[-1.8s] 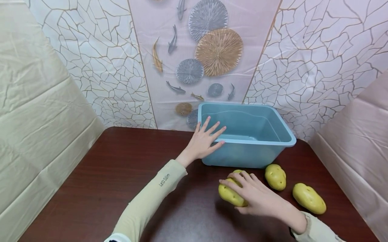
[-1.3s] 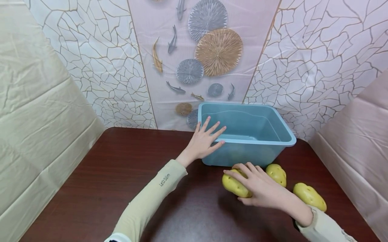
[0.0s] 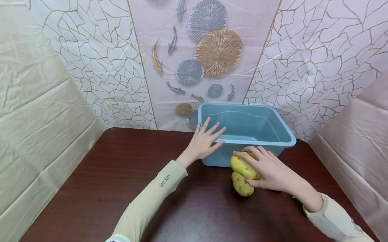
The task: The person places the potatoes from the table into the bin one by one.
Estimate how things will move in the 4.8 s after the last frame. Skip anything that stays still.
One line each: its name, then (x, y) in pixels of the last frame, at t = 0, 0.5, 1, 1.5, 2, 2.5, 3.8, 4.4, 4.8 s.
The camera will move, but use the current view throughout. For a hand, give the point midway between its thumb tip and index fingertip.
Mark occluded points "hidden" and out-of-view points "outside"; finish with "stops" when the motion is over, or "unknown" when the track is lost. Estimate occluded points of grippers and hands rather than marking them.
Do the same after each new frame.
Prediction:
yellow potato: (246, 166) (250, 160) (254, 152) (256, 144) (257, 138) (256, 132) (254, 121) (255, 119) (255, 118)
right hand: (242, 166) (246, 159) (251, 150) (253, 143) (255, 137) (254, 132) (253, 122) (254, 119) (255, 118)

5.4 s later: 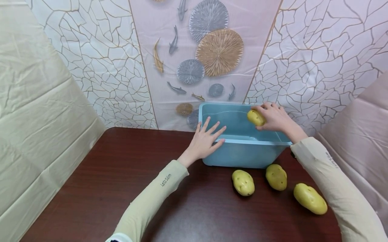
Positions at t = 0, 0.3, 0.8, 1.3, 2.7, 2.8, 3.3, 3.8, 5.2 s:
right hand: (257, 118) (257, 119) (258, 122) (257, 124) (260, 127) (260, 127) (260, 127) (261, 126) (256, 132)

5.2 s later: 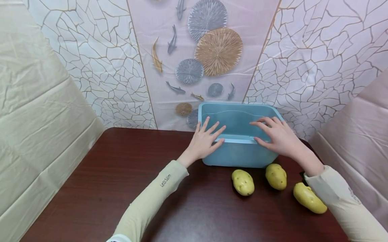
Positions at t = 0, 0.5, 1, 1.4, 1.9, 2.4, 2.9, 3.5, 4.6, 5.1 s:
right hand: (255, 131) (254, 140) (254, 148) (253, 152) (252, 159) (250, 164) (248, 168) (245, 172) (241, 178) (239, 179)

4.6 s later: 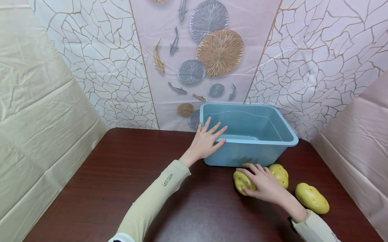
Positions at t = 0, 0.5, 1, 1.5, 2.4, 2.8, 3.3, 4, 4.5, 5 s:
yellow potato: (244, 182) (244, 182) (244, 182) (244, 182) (244, 182) (244, 182) (245, 182) (245, 181) (246, 178) (248, 175)

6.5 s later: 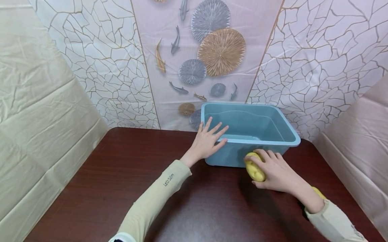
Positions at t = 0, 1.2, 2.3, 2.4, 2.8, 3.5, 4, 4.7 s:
yellow potato: (256, 167) (260, 155) (262, 145) (262, 144) (262, 139) (262, 130) (263, 125) (263, 122)
right hand: (252, 170) (255, 159) (257, 149) (258, 148) (258, 143) (256, 133) (258, 128) (258, 124)

